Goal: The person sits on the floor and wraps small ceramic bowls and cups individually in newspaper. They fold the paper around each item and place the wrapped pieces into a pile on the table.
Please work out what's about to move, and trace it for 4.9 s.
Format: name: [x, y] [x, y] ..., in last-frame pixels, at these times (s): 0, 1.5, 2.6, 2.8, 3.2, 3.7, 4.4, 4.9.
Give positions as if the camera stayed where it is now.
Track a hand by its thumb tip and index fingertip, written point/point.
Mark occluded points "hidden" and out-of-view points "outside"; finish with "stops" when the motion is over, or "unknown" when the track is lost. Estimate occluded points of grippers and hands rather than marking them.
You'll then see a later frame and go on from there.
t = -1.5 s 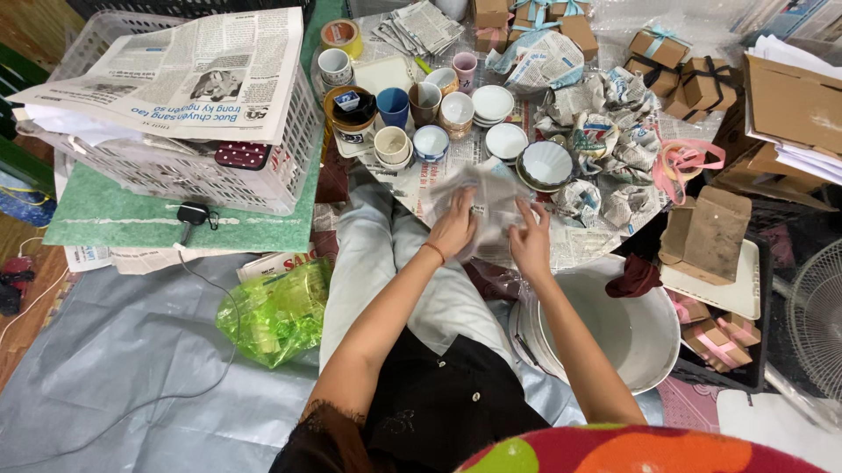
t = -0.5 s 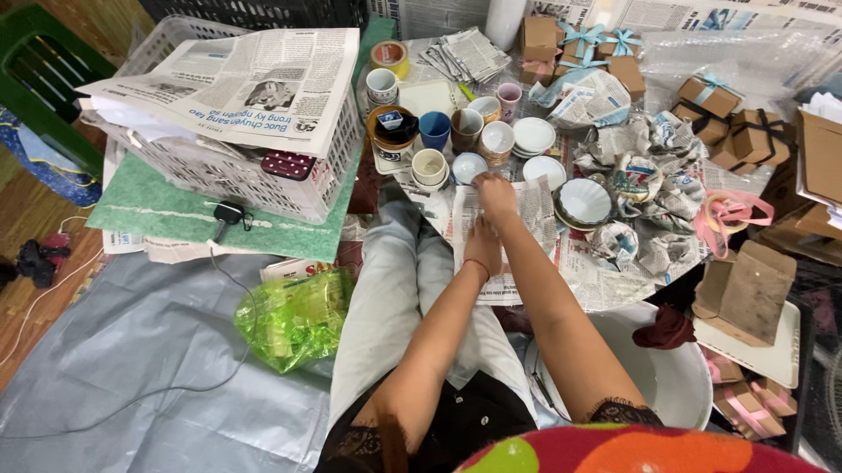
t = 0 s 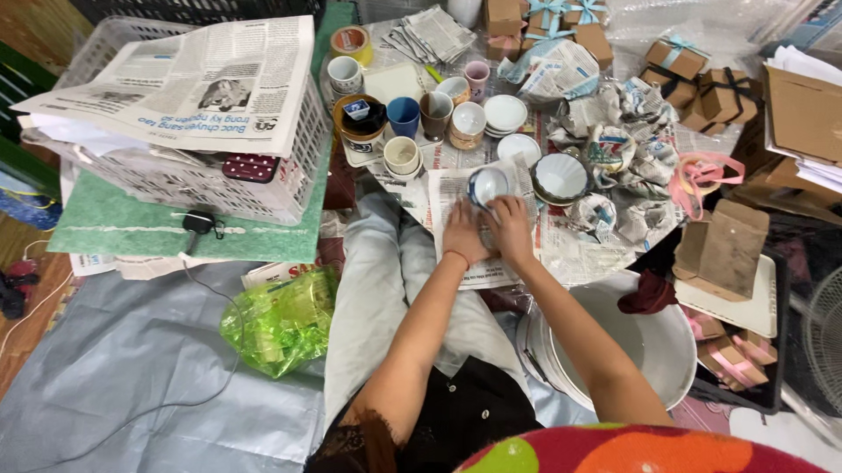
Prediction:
small blue-and-white ceramic bowl: [488, 188] [493, 211] [503, 215] [503, 217] hidden hidden hidden hidden
newspaper wrapping sheet: [479, 226] [494, 234] [498, 229] [494, 232] [498, 233] [498, 224] stops
left hand: [500, 252]/[477, 204] [486, 238]/[482, 212] [480, 225]/[497, 208] [495, 225]/[499, 201] [503, 235]/[488, 224] [487, 230]/[488, 224] stops
right hand: [487, 215]/[490, 203] [490, 235]/[512, 209] [492, 234]/[507, 213] [493, 234]/[507, 212] [514, 226]/[529, 204] [527, 182]/[520, 169] [499, 192]/[501, 188] [498, 206]/[501, 188]

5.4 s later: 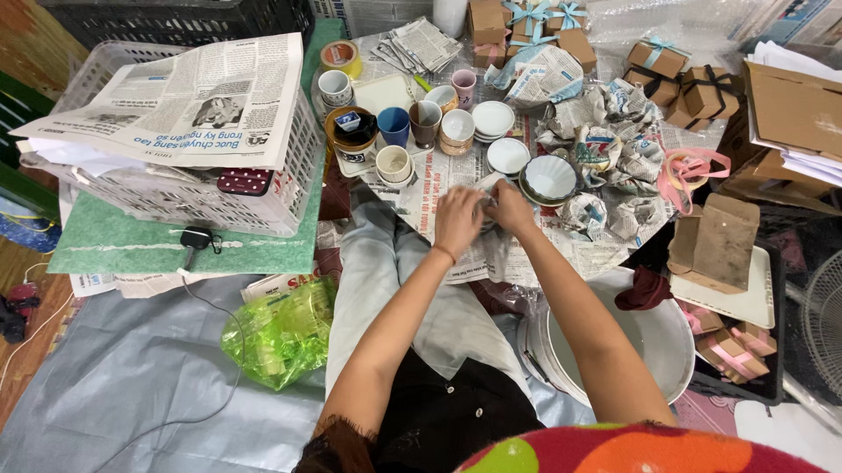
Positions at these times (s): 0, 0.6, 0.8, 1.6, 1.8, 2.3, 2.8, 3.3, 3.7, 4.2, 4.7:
newspaper wrapping sheet: [489, 231] [492, 243] [491, 242] [492, 245] [495, 244] [493, 242] [505, 240] [501, 238] stops
left hand: [480, 212]/[481, 197] [464, 205]/[470, 197] [463, 207]/[467, 199] [473, 218]/[473, 209] [475, 219]/[466, 208] [473, 222]/[476, 210] [472, 224]/[472, 218] [469, 227]/[471, 215] [466, 230]/[472, 225] [469, 239]/[480, 233] [469, 240]/[479, 233]
right hand: [486, 211]/[497, 193] [498, 203]/[518, 202] [505, 206]/[521, 210] [485, 212]/[485, 210] [488, 213]/[482, 211] [494, 218]/[509, 201] [523, 232]/[513, 206] [527, 215]/[520, 203] [518, 222]/[513, 220] [509, 209]/[532, 202] [503, 220]/[516, 213]

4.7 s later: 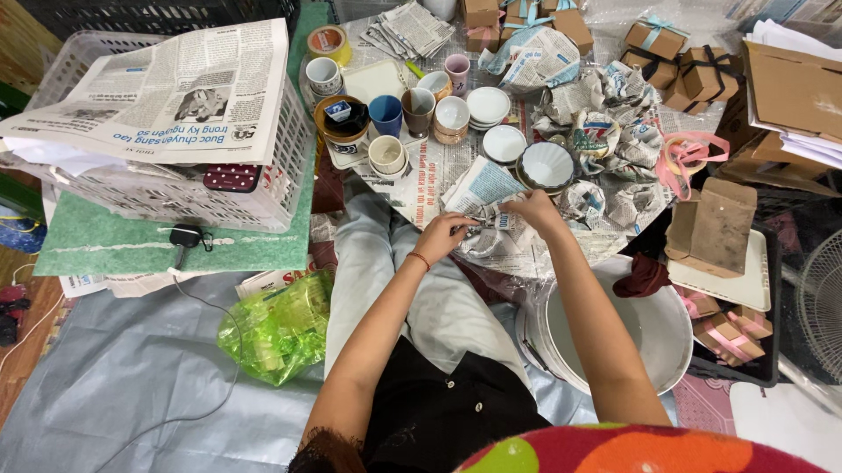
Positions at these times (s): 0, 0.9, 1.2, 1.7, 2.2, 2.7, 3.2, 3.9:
newspaper wrapping sheet: [493, 233] [477, 240] [478, 242] [482, 240] stops
left hand: [466, 231]/[476, 223] [463, 223]/[468, 220] [471, 227]/[467, 224] [467, 229]/[459, 229] [466, 230]/[457, 230] [465, 231]/[457, 230] [475, 238]/[461, 222] [482, 232]/[475, 216]
right hand: [499, 209]/[513, 202] [485, 247]/[476, 226] [488, 239]/[487, 227] [510, 217]/[514, 225] [510, 221]/[510, 219] [521, 219]/[522, 215] [498, 224]/[522, 223] [497, 222]/[497, 217]

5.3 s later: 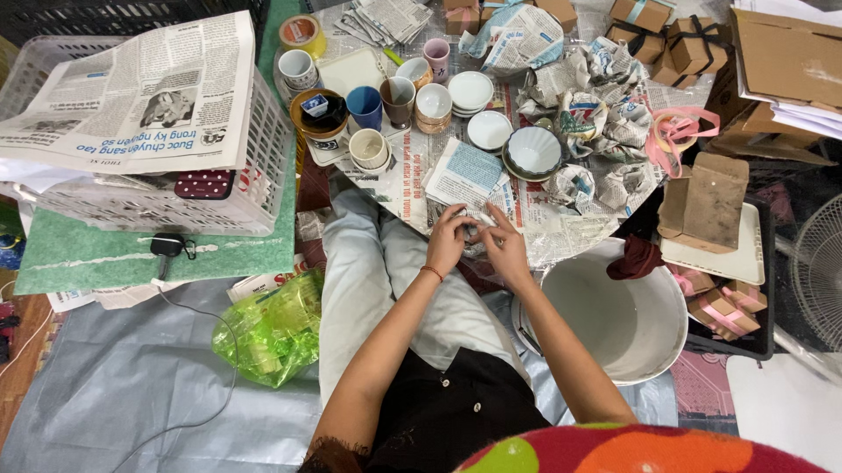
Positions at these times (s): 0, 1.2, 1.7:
newspaper wrapping sheet: [475, 227] [608, 174] [597, 174]
left hand: [460, 228]/[474, 222] [527, 200]/[521, 175] [484, 220]/[485, 192]
right hand: [484, 228]/[479, 228] [614, 174]/[621, 162] [588, 178]/[619, 163]

